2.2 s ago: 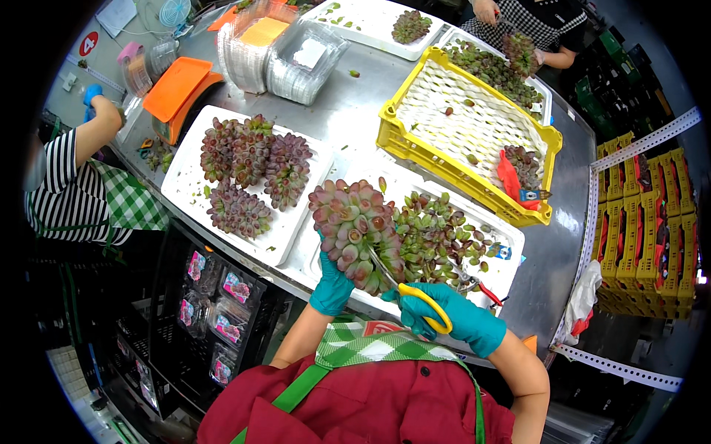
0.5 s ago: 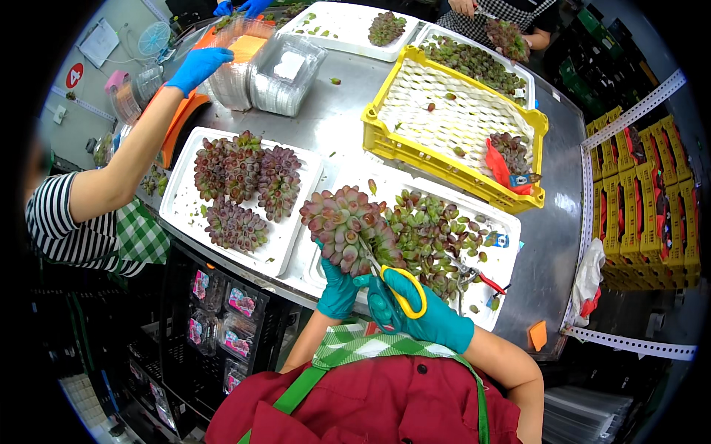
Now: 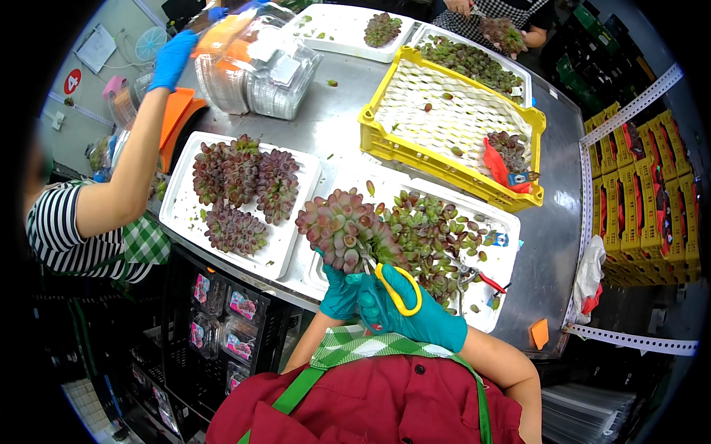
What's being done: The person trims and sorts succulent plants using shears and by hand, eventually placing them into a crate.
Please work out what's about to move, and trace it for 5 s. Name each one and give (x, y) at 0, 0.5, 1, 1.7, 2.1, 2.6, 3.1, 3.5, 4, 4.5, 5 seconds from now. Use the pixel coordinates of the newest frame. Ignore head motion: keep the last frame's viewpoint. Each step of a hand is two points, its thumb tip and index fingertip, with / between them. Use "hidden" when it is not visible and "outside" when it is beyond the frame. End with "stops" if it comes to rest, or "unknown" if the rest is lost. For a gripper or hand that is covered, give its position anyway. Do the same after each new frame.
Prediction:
yellow and teal handled scissors: (381, 275) (383, 274) (383, 281) (392, 290) (392, 288) (396, 286) (391, 292) (387, 281) (397, 281) (409, 290) (410, 289)
left hand: (329, 249)/(350, 238) (326, 246)/(345, 230) (318, 235)/(338, 216) (314, 233)/(334, 214) stops
right hand: (388, 267)/(355, 283) (389, 275)/(368, 285) (385, 288)/(366, 290) (391, 307)/(389, 289) (389, 299)/(400, 287) (394, 294)/(402, 277) (392, 308)/(394, 273) (389, 303)/(398, 262) (397, 293)/(398, 260) (409, 302)/(401, 267) (417, 304)/(414, 268)

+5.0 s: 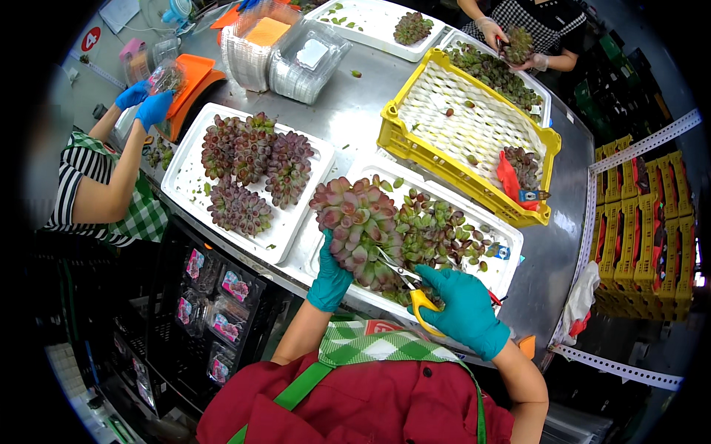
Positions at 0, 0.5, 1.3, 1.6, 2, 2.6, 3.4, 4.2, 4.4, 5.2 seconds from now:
large red-green succulent-like cluster: (358, 230) (364, 235) (368, 237) (370, 238) (366, 236) (372, 242) stops
yellow and teal handled scissors: (416, 290) (422, 278) (424, 268) (423, 269) (429, 271) (424, 248) (424, 258) (450, 260) (424, 277) (409, 278)
left hand: (328, 228)/(352, 215) (334, 236)/(355, 226) (337, 236)/(362, 226) (339, 236)/(364, 227) (332, 235)/(359, 225) (342, 236)/(360, 229) (335, 238)/(363, 230) (344, 236)/(367, 229) stops
right hand: (421, 306)/(422, 270) (429, 291)/(427, 261) (429, 263)/(429, 252) (432, 266)/(429, 251) (444, 273)/(439, 252) (434, 264)/(429, 219) (434, 272)/(434, 229) (457, 262)/(415, 261) (434, 268)/(404, 289) (413, 274)/(390, 288)

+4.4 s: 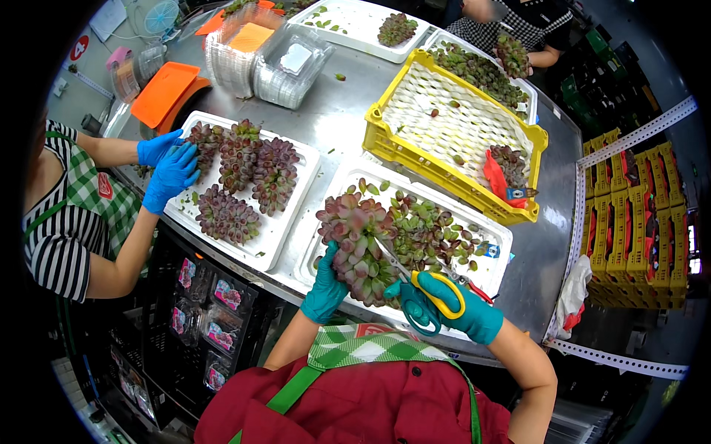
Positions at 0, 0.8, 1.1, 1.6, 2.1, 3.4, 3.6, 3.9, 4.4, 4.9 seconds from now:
yellow and teal handled scissors: (412, 281) (398, 281) (399, 279) (400, 273) (400, 274) (402, 275) (401, 273) (403, 273) (440, 270) (398, 290)
right hand: (422, 272)/(393, 293) (401, 278)/(379, 293) (400, 278)/(382, 293) (400, 275)/(387, 290) (394, 284)/(387, 289) (404, 268)/(385, 292) (402, 272)/(387, 289) (405, 275)/(388, 283) (443, 270)/(413, 271) (407, 289)/(379, 298)

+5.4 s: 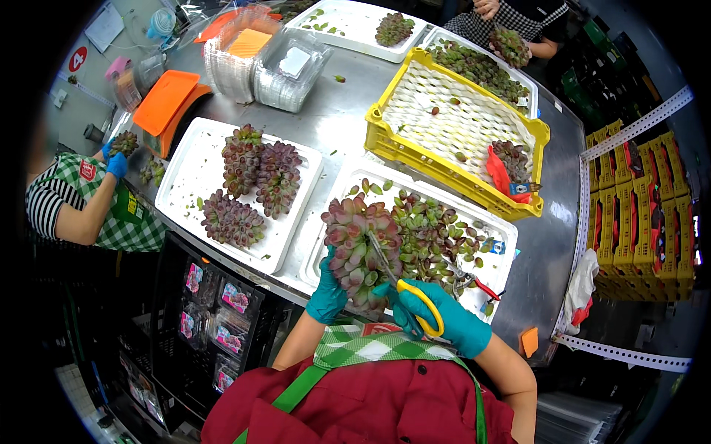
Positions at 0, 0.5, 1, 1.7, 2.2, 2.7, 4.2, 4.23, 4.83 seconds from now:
large red-green succulent-like cluster: (362, 248) (375, 253) (380, 256) (372, 255) (377, 254) (381, 256) (377, 254) (377, 254) (368, 254)
yellow and teal handled scissors: (399, 285) (405, 245) (395, 263) (437, 266) (419, 250) (409, 249) (428, 268) (428, 269) (439, 275)
left hand: (332, 247)/(360, 238) (363, 265)/(367, 240) (369, 266)/(377, 245) (351, 261)/(363, 247) (359, 263)/(368, 247) (368, 265)/(370, 243) (361, 260)/(366, 244) (361, 260)/(367, 245) (340, 251)/(359, 243)
right hand: (399, 298)/(383, 287) (394, 256)/(407, 228) (407, 268)/(393, 234) (451, 278)/(440, 238) (456, 259)/(436, 228) (448, 255)/(427, 227) (440, 279)/(431, 240) (440, 280)/(431, 241) (449, 291)/(448, 251)

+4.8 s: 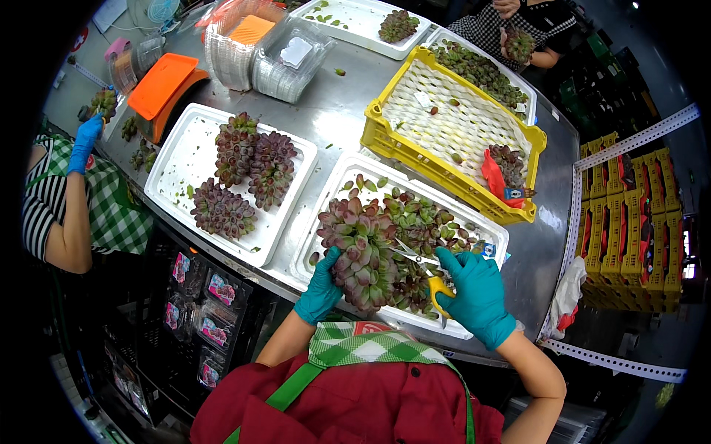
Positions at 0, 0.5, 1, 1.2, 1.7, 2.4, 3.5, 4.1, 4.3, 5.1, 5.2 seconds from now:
large red-green succulent-like cluster: (360, 251) (359, 251) (348, 247) (352, 245) (378, 240) (362, 251) (365, 246) (365, 247) (361, 246) (355, 258) (356, 257)
yellow and teal handled scissors: (432, 275) (443, 273) (434, 280) (429, 271) (420, 240) (409, 239) (406, 273) (405, 274) (410, 276) (419, 270) (416, 269)
left hand: (333, 247)/(351, 239) (330, 247)/(349, 240) (326, 242)/(349, 236) (324, 241)/(344, 235) (376, 252)/(359, 213) (324, 235)/(369, 229) (324, 244)/(352, 232) (325, 240)/(356, 234) (322, 239)/(355, 231) (314, 241)/(357, 232) (315, 240)/(358, 232)
right hand: (442, 292)/(442, 252) (446, 290)/(448, 260) (433, 289)/(438, 268) (418, 282)/(427, 254) (413, 247)/(408, 235) (397, 253)/(398, 229) (414, 281)/(424, 270) (415, 279)/(418, 270) (425, 289)/(425, 273) (423, 283)/(431, 270) (421, 285)/(425, 261)

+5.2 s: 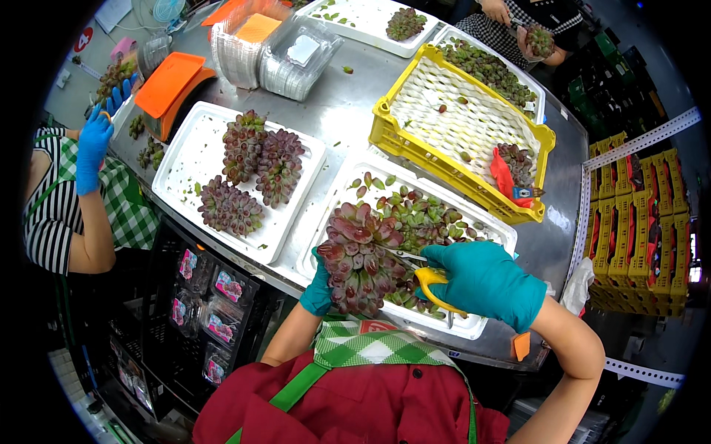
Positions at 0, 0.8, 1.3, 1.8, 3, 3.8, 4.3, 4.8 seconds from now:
left hand: (321, 238)/(365, 230) (321, 238)/(364, 230) (324, 244)/(360, 240) (323, 243)/(357, 237) (331, 252)/(358, 245) (329, 253)/(349, 244) unknown
right hand: (427, 284)/(432, 260) (437, 281)/(438, 261) (436, 276)/(439, 258) (434, 292)/(440, 268) (435, 283)/(443, 264) (428, 288)/(441, 280) (434, 270)/(436, 257) (420, 283)/(425, 275)

